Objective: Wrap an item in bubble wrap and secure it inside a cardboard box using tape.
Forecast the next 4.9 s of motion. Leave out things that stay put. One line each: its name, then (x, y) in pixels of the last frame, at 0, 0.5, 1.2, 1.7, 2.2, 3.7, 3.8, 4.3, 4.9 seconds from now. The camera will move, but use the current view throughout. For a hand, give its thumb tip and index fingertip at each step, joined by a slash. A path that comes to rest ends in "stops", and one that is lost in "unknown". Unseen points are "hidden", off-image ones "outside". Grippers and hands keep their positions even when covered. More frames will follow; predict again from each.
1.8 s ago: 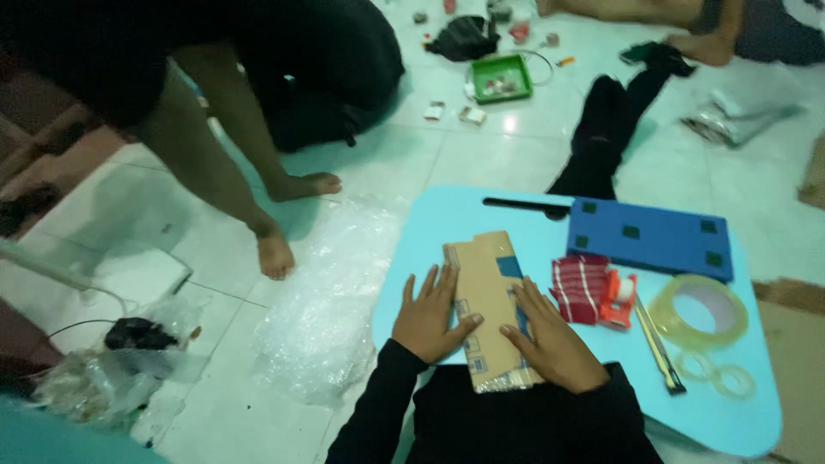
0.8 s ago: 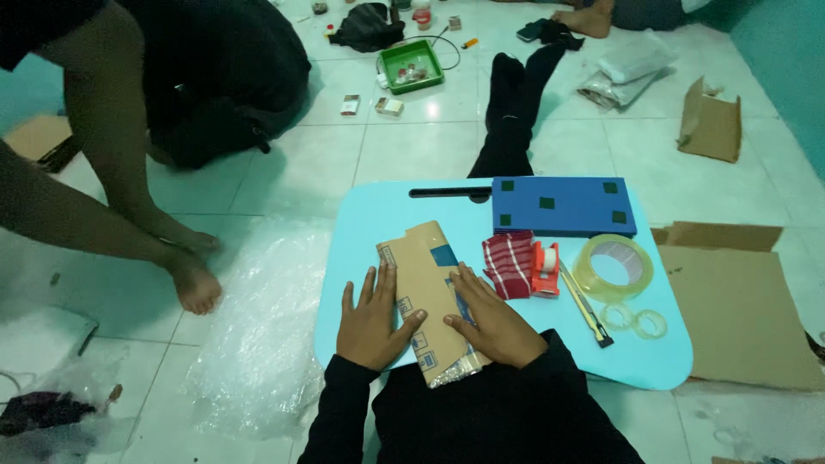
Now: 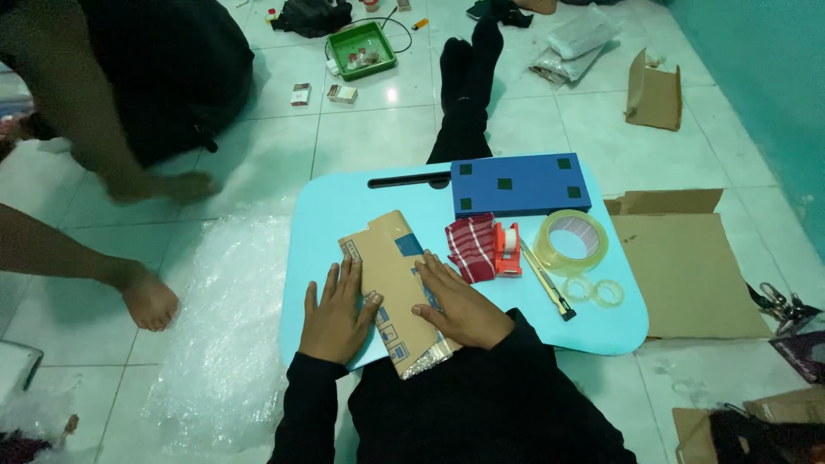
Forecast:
left hand: (377, 298)/(356, 265) (366, 294)/(352, 262) (366, 291)/(347, 261) (365, 289)/(349, 258) (374, 293)/(358, 257) (372, 293)/(356, 260) (376, 295)/(358, 261) (388, 317)/(354, 268) (395, 318)/(368, 264)

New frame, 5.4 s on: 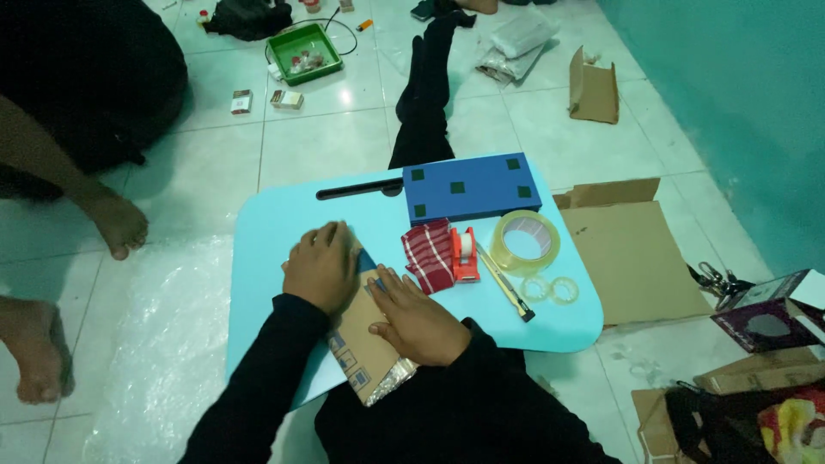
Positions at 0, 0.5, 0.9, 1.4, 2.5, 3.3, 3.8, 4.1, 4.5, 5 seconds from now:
left hand: (355, 252)/(340, 224) (350, 257)/(340, 246) (336, 258)/(334, 243) (342, 246)/(337, 239) (346, 248)/(339, 235) (345, 243)/(338, 230) stops

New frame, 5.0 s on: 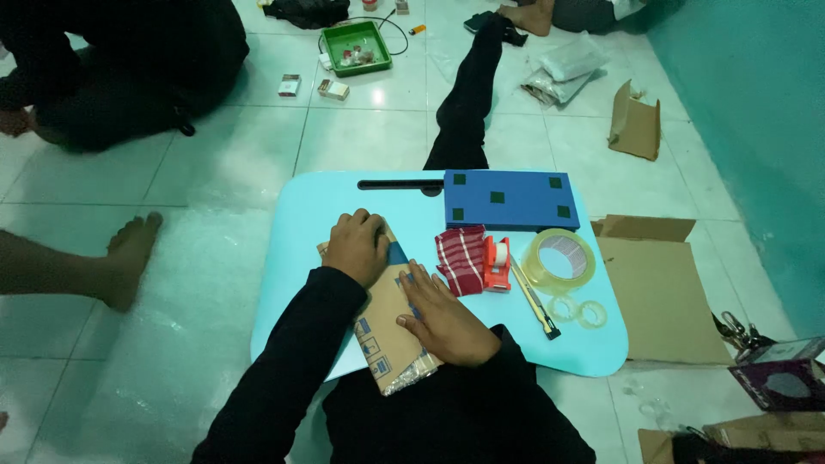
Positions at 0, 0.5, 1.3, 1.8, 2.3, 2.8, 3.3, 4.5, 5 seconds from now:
left hand: (382, 237)/(379, 229) (382, 241)/(378, 229) (382, 241)/(378, 229) (379, 240)/(375, 227) (380, 237)/(376, 231) (373, 254)/(372, 241) (388, 239)/(382, 235) (383, 253)/(379, 228) (382, 256)/(383, 237)

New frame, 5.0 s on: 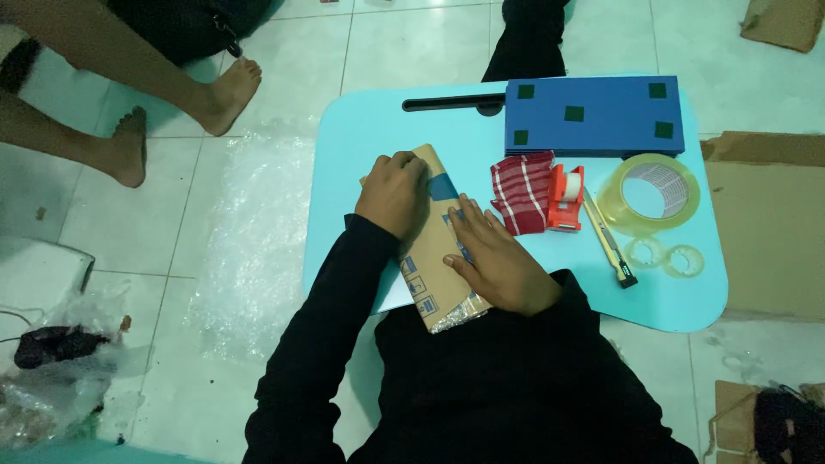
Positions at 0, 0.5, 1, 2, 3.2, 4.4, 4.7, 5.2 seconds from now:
left hand: (421, 189)/(424, 167) (417, 174)/(425, 165) (427, 168)/(423, 162) (420, 184)/(425, 157) (433, 167)/(425, 166) (435, 190)/(436, 153) (433, 205)/(431, 171) (428, 195)/(419, 166)

